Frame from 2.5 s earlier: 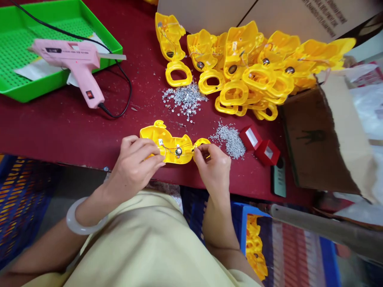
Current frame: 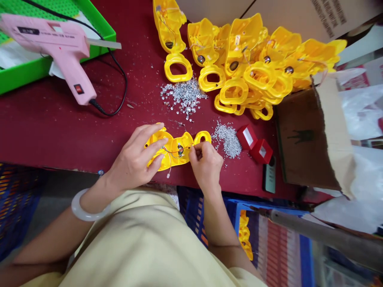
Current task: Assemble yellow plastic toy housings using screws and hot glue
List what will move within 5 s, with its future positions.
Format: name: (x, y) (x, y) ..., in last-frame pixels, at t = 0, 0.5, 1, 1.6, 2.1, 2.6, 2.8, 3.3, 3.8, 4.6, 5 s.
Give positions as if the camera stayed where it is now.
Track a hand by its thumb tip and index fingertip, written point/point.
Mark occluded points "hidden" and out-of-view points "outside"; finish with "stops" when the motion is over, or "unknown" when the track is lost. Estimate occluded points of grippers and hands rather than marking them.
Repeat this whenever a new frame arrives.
yellow plastic toy housing with ring handle: (177, 149) (178, 148) (180, 145) (180, 144) (183, 144) (184, 141) (183, 142) (181, 145) stops
left hand: (160, 155)/(171, 143) (167, 152)/(170, 152) (171, 147)/(166, 151) (167, 148)/(166, 148) (175, 146)/(169, 152) (173, 146)/(169, 150) (170, 147)/(167, 150) (170, 147)/(169, 148) (170, 143)/(167, 147) (166, 145)/(169, 150) (171, 152)/(173, 151)
right hand: (194, 149)/(194, 153) (180, 157)/(177, 155) (179, 153)/(177, 155) (179, 157)/(175, 158) (178, 159)/(177, 164) (178, 159)/(175, 163) (184, 157)/(179, 151) (186, 163)/(183, 161) (183, 157)/(180, 150) (193, 145)/(189, 137) (198, 146)/(185, 140)

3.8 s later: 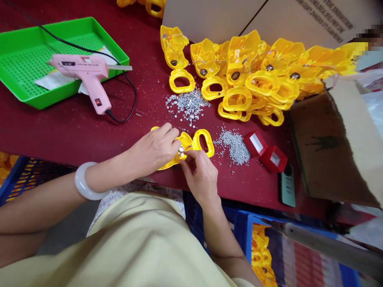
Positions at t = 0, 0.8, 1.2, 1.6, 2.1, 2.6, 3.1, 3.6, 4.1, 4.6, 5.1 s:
yellow plastic toy housing with ring handle: (181, 147) (179, 147) (180, 147) (180, 147) (180, 148) (179, 148) (180, 148) (179, 150) (178, 141) (150, 153) (149, 149)
left hand: (172, 146)/(169, 150) (168, 148)/(171, 152) (173, 154)/(175, 154) (173, 156)/(173, 156) (173, 155)/(172, 156) (172, 156)/(173, 157) (173, 157)/(173, 158) (159, 135)/(157, 136) (153, 146)/(151, 148) (162, 168)/(155, 163) (171, 158)/(170, 158)
right hand: (184, 159)/(181, 153) (195, 149)/(191, 141) (199, 149)/(188, 144) (201, 153)/(190, 147) (201, 153)/(192, 146) (202, 156)/(193, 147) (196, 157)/(184, 154) (199, 160)/(188, 153) (199, 170)/(199, 157) (180, 163)/(172, 154) (183, 152)/(180, 154)

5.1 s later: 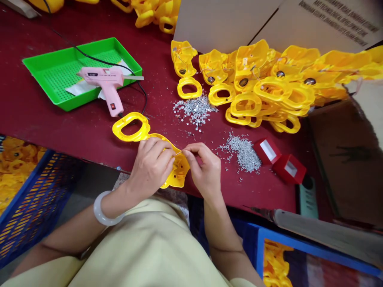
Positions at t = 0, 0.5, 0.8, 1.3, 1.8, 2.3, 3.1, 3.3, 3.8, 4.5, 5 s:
yellow plastic toy housing with ring handle: (154, 148) (156, 147) (156, 148) (160, 152) (112, 163) (38, 153) (19, 147) (19, 147) (20, 147) (19, 148) (28, 148)
pink hot glue gun: (107, 82) (107, 82) (107, 82) (107, 82) (107, 82) (108, 87) (117, 115) (114, 116) (117, 119) (114, 123) (106, 94)
left hand: (174, 157)/(173, 158) (182, 156)/(181, 158) (180, 157)/(179, 162) (179, 158)/(180, 164) (137, 158)/(142, 156) (71, 137)/(74, 132) (45, 124)/(53, 122) (46, 125)/(53, 122) (47, 126)/(55, 123) (46, 125)/(51, 122) (57, 129)/(61, 125)
right hand: (186, 152)/(183, 154) (188, 156)/(192, 145) (189, 160)/(190, 150) (193, 171)/(198, 156) (154, 158)/(150, 147) (98, 97)/(108, 102) (110, 128)/(117, 135) (107, 129)/(114, 136) (111, 132)/(120, 140) (110, 141)/(122, 149) (99, 103)/(109, 107)

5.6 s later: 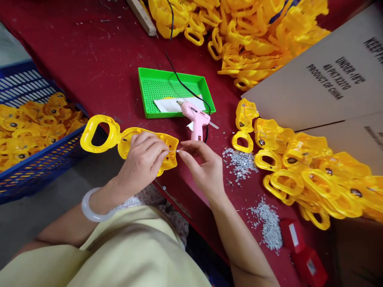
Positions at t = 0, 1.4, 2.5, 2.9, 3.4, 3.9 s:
yellow plastic toy housing with ring handle: (131, 144) (134, 143) (133, 141) (133, 141) (135, 142) (139, 143)
left hand: (167, 151)/(167, 154) (170, 153)/(169, 159) (169, 157)/(174, 156) (170, 159)/(173, 158) (169, 159)/(174, 158) (152, 154)/(153, 137)
right hand: (185, 150)/(185, 146) (178, 157)/(179, 157) (178, 154)/(179, 158) (178, 153)/(180, 153) (177, 154)/(176, 147) (189, 181)/(187, 172)

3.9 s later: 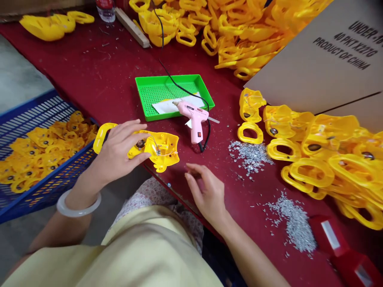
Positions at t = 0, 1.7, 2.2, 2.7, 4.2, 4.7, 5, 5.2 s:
yellow plastic toy housing with ring handle: (139, 145) (135, 145) (101, 65) (120, 59) stops
green perforated plastic tray: (173, 96) (173, 96) (173, 96) (173, 96) (175, 107) stops
yellow plastic toy housing with ring handle: (251, 116) (251, 116) (251, 116) (251, 116) (251, 116) (251, 116) (251, 116) (245, 131)
left hand: (151, 154)/(151, 138) (140, 154)/(129, 126) (120, 67)/(97, 55) (139, 86)/(139, 74) unknown

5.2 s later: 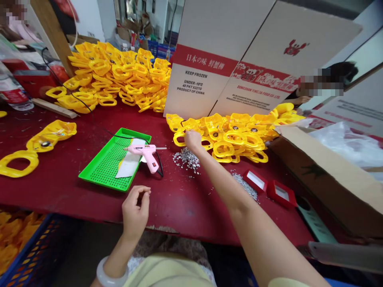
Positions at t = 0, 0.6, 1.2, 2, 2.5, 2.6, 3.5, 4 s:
yellow plastic toy housing with ring handle: (177, 146) (181, 209) (184, 206) (183, 204) (180, 205) stops
left hand: (146, 192)/(149, 191) (184, 216)/(187, 208) (184, 202)/(183, 207) (173, 192)/(171, 190) (168, 213)/(175, 211) (168, 212)/(175, 211) (175, 216)/(179, 217) (173, 218)/(179, 219)

